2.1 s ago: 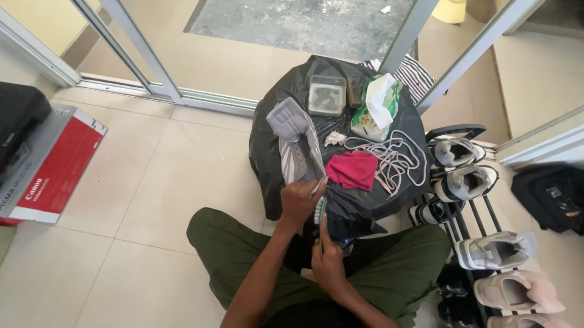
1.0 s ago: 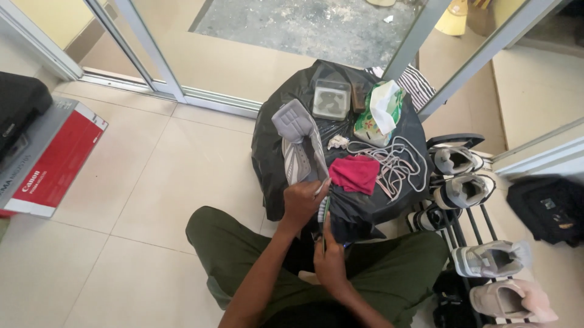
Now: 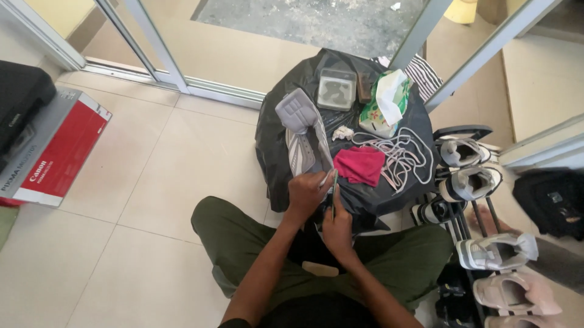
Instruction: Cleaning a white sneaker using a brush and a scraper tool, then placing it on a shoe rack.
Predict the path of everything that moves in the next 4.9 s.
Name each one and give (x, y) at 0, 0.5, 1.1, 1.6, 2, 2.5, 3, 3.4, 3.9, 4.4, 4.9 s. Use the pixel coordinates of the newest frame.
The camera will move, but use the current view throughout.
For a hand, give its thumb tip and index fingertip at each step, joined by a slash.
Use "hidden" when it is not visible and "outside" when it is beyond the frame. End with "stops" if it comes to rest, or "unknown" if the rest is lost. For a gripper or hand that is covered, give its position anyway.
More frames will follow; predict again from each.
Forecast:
green scrub brush: (334, 194) (327, 210) (334, 191) (330, 205) (330, 205) (330, 200) (333, 189) (333, 185) (330, 196) (324, 215) (332, 187)
right hand: (331, 209)/(337, 185) (323, 230)/(330, 202) (331, 210)/(336, 186) (322, 226)/(334, 200) (322, 227)/(334, 200) (322, 222)/(333, 197) (326, 205)/(334, 181) (326, 205)/(335, 178) (321, 227)/(330, 196) (319, 243)/(327, 216) (327, 213)/(337, 186)

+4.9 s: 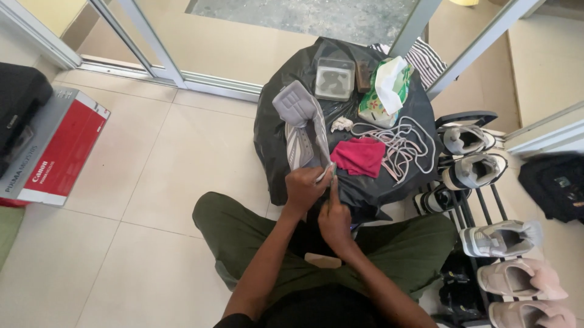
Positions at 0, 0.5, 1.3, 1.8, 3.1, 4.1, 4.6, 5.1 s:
green scrub brush: (332, 179) (333, 178) (327, 195) (329, 189) (331, 182) (331, 175) (326, 192) (325, 194)
right hand: (328, 205)/(337, 177) (324, 207)/(332, 179) (321, 225)/(329, 197) (321, 219)/(332, 194) (321, 216)/(330, 188) (324, 202)/(334, 174) (318, 221)/(328, 193) (317, 223)/(329, 198)

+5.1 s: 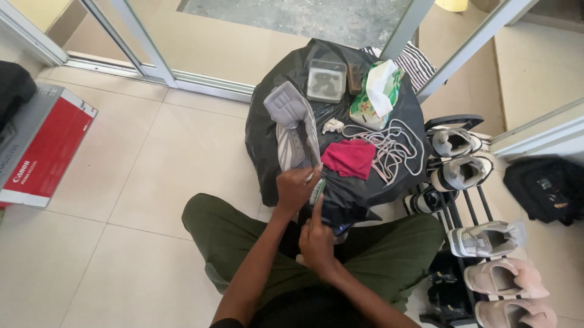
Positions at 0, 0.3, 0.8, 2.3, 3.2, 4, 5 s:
green scrub brush: (318, 194) (317, 197) (325, 181) (343, 171) (359, 138) (332, 89) (340, 63)
left hand: (320, 168)/(306, 185) (320, 166)/(312, 179) (321, 168)/(312, 180) (326, 173)/(315, 176) (283, 96)/(275, 91) (305, 71)/(311, 77) (301, 72)/(308, 79)
right hand: (309, 223)/(321, 198) (311, 228)/(319, 199) (316, 208)/(325, 181) (350, 182)/(345, 169) (366, 145)/(369, 141) (340, 82)/(346, 76) (342, 66)/(355, 68)

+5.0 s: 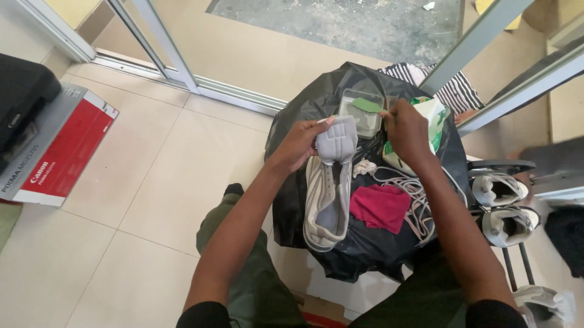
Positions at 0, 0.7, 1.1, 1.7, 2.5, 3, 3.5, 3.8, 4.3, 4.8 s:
green scrub brush: (378, 109) (390, 107) (367, 143) (347, 164) (371, 144) (355, 158) (364, 154) (356, 162) (375, 140) (362, 154)
left hand: (333, 122)/(339, 126) (336, 120)/(342, 123) (339, 116)/(347, 122) (346, 115)/(355, 120) (349, 117)/(357, 124) (348, 114)/(358, 122) (348, 118)/(358, 122) (347, 117)/(358, 122) (351, 117)/(369, 121) (360, 125)/(372, 126)
right hand: (380, 113)/(394, 116) (398, 112)/(406, 108) (379, 139)/(383, 132) (354, 157)/(359, 153) (381, 137)/(387, 135) (361, 153)/(372, 151) (371, 144)/(379, 145) (362, 151)/(369, 151) (389, 128)/(395, 133) (375, 139)/(378, 144)

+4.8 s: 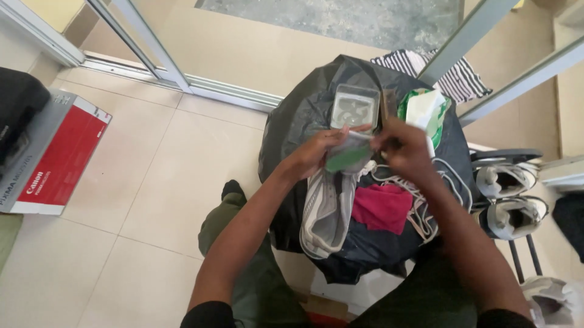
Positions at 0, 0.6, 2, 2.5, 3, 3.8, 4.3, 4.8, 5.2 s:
green scrub brush: (358, 155) (351, 158) (357, 162) (372, 143) (364, 145) (365, 148) (377, 135) (360, 154) (384, 135)
left hand: (354, 125)/(367, 125) (352, 126)/(371, 125) (328, 109)/(360, 108) (344, 130)/(348, 125) (340, 127)/(346, 131) (341, 125)/(348, 131) (349, 130)/(359, 136) (352, 133)/(362, 140) (357, 177)/(368, 139)
right hand: (371, 138)/(374, 144) (365, 145)/(369, 151) (362, 152)/(370, 151) (385, 137)/(392, 133) (377, 138)/(387, 128) (384, 138)/(391, 135) (407, 118)/(412, 119) (374, 137)/(381, 135) (409, 116)/(415, 120)

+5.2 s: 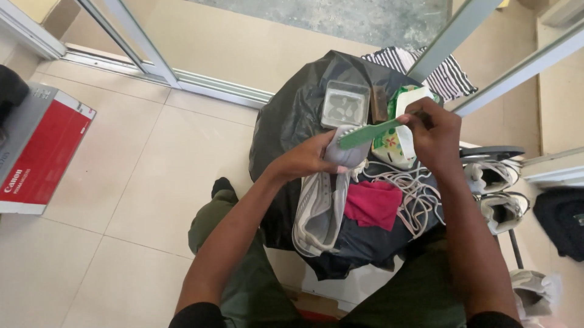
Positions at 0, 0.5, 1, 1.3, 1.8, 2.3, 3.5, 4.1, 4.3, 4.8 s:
white and grey sneaker: (322, 191) (322, 193) (322, 193) (323, 193) (324, 196) (327, 204) (327, 204) (328, 200) (335, 200) (566, 237)
green scrub brush: (374, 131) (375, 123) (361, 135) (373, 124) (393, 114) (372, 152) (361, 144) stops
left hand: (347, 173)/(359, 135) (343, 162)/(351, 140) (343, 162)/(354, 143) (339, 158)/(353, 140) (338, 169)/(343, 141) (319, 231)/(350, 178) (301, 195)/(322, 177) (309, 195)/(321, 177) (317, 194)/(331, 175) (525, 219)/(565, 204)
right hand: (399, 113)/(405, 117) (400, 111)/(402, 116) (377, 121)/(379, 125) (400, 111)/(397, 120) (415, 113)/(422, 120) (372, 183)/(374, 178) (354, 215)/(352, 184) (353, 195)/(350, 178) (360, 194)/(355, 177) outside

